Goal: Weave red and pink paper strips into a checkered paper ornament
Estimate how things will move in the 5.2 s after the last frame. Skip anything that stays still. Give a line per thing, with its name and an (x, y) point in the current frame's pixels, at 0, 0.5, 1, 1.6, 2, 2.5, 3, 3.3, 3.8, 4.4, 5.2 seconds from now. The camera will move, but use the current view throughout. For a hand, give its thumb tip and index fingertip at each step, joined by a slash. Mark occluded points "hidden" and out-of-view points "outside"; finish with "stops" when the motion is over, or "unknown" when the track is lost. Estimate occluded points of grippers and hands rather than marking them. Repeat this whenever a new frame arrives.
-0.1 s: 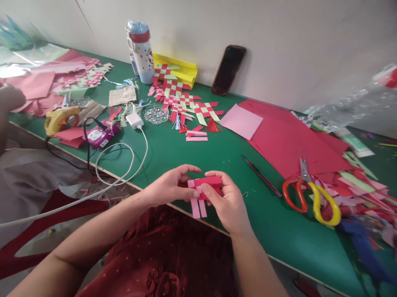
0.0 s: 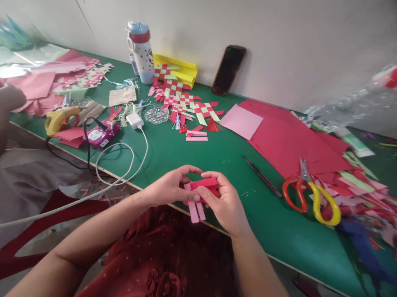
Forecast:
red and pink woven paper piece: (200, 191) (191, 169) (195, 176) (198, 181) (198, 182) (193, 170) (192, 171) (192, 170) (196, 186) (194, 190) (188, 186)
left hand: (203, 198)/(201, 176) (197, 174)/(192, 158) (202, 181)/(196, 163) (207, 188)/(202, 172) (207, 190)/(202, 180) (199, 177)/(195, 170) (199, 184)/(196, 168) (198, 182)/(196, 165) (193, 184)/(197, 185) (178, 209)/(186, 191) (173, 211)/(183, 197)
right hand: (198, 185)/(202, 177) (208, 189)/(205, 193) (211, 175)/(209, 183) (209, 173)/(208, 183) (212, 172)/(210, 182) (193, 189)/(196, 195) (193, 189)/(197, 194) (194, 188)/(197, 194) (213, 182)/(213, 180) (216, 186)/(212, 184) (195, 186)/(188, 180)

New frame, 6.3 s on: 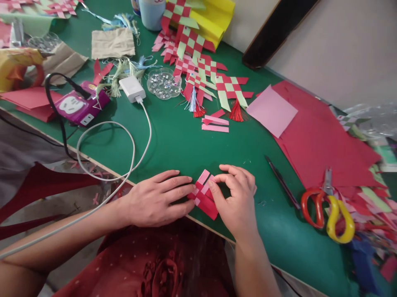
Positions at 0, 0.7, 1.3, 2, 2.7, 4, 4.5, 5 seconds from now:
left hand: (184, 207)/(194, 203) (182, 219)/(202, 206) (182, 215)/(203, 205) (182, 214)/(203, 210) (183, 211)/(205, 210) stops
right hand: (211, 180)/(213, 183) (225, 188)/(222, 185) (211, 198)/(213, 194) (215, 197)/(213, 192) (213, 200)/(211, 190) (217, 186)/(216, 175) (214, 183)/(214, 186) (223, 187)/(222, 184)

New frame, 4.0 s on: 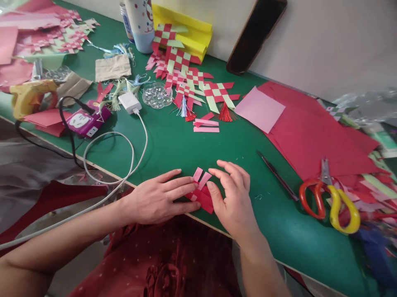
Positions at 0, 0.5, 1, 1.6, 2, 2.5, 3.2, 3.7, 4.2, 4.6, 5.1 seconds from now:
right hand: (210, 182)/(208, 171) (208, 180)/(208, 182) (216, 182)/(214, 179) (211, 197)/(210, 191) (210, 197)/(210, 191) (208, 195)/(208, 191) (212, 191)/(213, 184) (204, 173)/(206, 177) (204, 173)/(198, 169) (200, 171)/(200, 171) (201, 172)/(201, 171)

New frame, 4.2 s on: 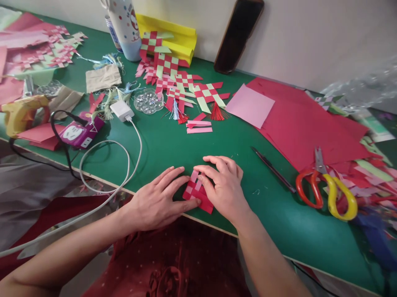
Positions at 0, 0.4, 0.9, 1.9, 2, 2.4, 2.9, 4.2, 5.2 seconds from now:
left hand: (183, 208)/(200, 201) (182, 207)/(200, 201) (183, 207)/(202, 202) (184, 216)/(199, 197) (186, 217)/(199, 197) (194, 223)/(199, 195) (195, 201)/(201, 197) (200, 216)/(200, 196) (179, 201)/(186, 196)
right hand: (201, 174)/(195, 170) (197, 172)/(196, 171) (197, 173)/(197, 171) (214, 214)/(206, 204) (218, 214)/(212, 203) (213, 214)/(209, 211) (212, 209)/(209, 212) (204, 190)/(201, 178) (204, 190)/(201, 178)

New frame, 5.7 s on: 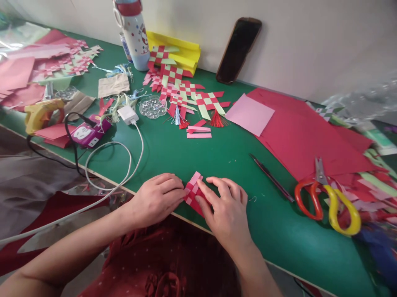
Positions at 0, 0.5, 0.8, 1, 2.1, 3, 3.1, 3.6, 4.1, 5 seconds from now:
left hand: (183, 196)/(188, 194) (187, 217)/(195, 198) (186, 233)/(195, 198) (186, 231)/(195, 197) (188, 230)/(195, 197) (183, 225)/(196, 197) (180, 225)/(195, 197) (172, 229)/(198, 206) (174, 235)/(193, 206) (177, 224)/(192, 206)
right hand: (201, 193)/(198, 182) (202, 193)/(198, 181) (208, 187)/(202, 175) (201, 176)/(199, 168) (195, 175)/(190, 174) (203, 206)/(198, 198) (203, 212)/(198, 203) (205, 210)/(199, 203) (208, 213)/(200, 205) (208, 130)/(207, 131)

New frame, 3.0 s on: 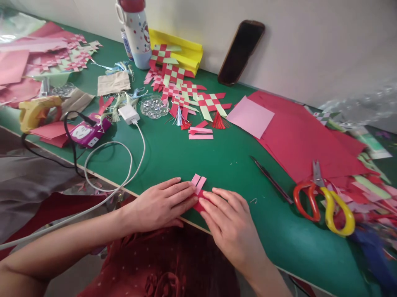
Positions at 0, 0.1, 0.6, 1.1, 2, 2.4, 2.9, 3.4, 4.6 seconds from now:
folded pink paper strip: (201, 130) (201, 130) (201, 130) (201, 130) (198, 130) (222, 143) (231, 198) (216, 219) (212, 212)
folded red paper strip: (202, 125) (202, 125) (202, 125) (202, 125) (202, 125) (211, 133) (216, 137) stops
left hand: (184, 227)/(197, 199) (181, 227)/(196, 199) (174, 231)/(200, 208) (176, 237)/(195, 207) (178, 226)/(194, 208) (180, 227)/(195, 211) (181, 224)/(194, 210) (180, 219)/(192, 211) (180, 216)/(188, 210)
right hand: (205, 208)/(200, 200) (205, 214)/(200, 205) (207, 212)/(201, 205) (210, 215)/(202, 207) (209, 131)/(208, 133) (227, 152)/(229, 155) (235, 209)/(235, 211) (222, 229)/(217, 232) (215, 224)/(212, 223)

